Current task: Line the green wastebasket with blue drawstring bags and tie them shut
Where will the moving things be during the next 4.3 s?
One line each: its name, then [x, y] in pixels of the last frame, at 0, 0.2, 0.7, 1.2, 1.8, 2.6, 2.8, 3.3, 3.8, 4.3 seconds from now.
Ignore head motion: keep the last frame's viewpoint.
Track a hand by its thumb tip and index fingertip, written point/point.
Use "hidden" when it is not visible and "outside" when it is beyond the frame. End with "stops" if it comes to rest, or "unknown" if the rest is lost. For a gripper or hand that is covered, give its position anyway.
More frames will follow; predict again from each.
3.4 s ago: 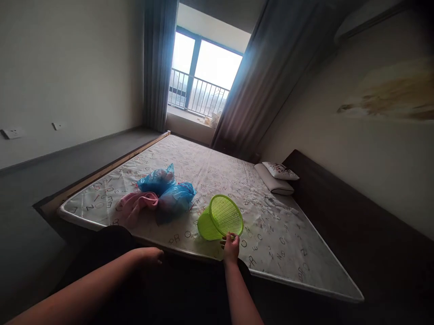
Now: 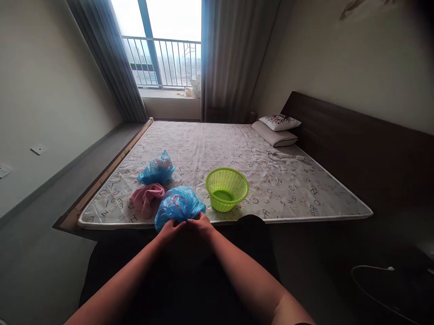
left hand: [186, 222]/[181, 226] [183, 220]/[180, 225] [177, 216]/[176, 220] [177, 221]/[176, 224] [180, 219]/[180, 215] [182, 219]/[183, 221] [181, 216]/[181, 218] [184, 220]/[184, 222] [177, 216]/[177, 218] [164, 213]/[164, 215]
right hand: [187, 221]/[190, 211] [189, 218]/[193, 210] [199, 209]/[204, 208] [187, 220]/[188, 216] [192, 216]/[192, 216] [188, 222]/[187, 216] [190, 219]/[190, 218] [190, 219]/[190, 218] [195, 213]/[194, 214] [210, 204]/[208, 206]

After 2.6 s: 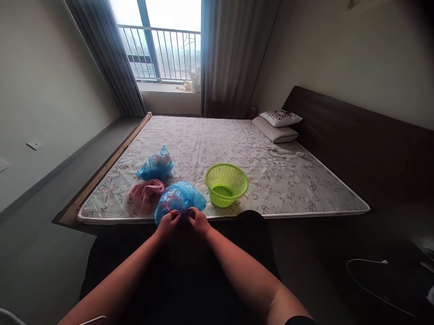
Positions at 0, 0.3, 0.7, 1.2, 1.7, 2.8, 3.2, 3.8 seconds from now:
left hand: [181, 215]/[182, 217] [180, 212]/[180, 213] [183, 215]/[184, 217] [176, 212]/[176, 213] [163, 209]/[163, 211] [159, 205]/[160, 210] [171, 203]/[171, 207] [178, 214]/[178, 216]
right hand: [187, 218]/[186, 212] [189, 214]/[189, 213] [190, 214]/[189, 213] [194, 208]/[193, 209] [209, 199]/[208, 202] [208, 200]/[208, 198] [187, 214]/[190, 208] [182, 223]/[178, 221]

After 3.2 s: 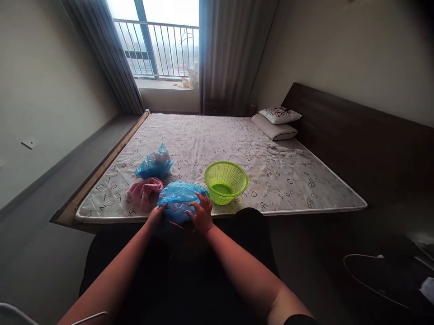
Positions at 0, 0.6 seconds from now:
left hand: [169, 201]/[170, 206] [177, 212]/[177, 214]
right hand: [187, 212]/[189, 206] [181, 221]/[177, 219]

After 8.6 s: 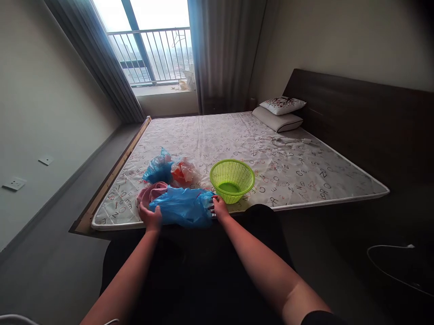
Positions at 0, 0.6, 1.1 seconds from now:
left hand: [161, 205]/[147, 197] [192, 217]/[188, 202] [202, 226]/[205, 220]
right hand: [212, 196]/[211, 198] [206, 199]/[201, 201] [203, 201]/[201, 204]

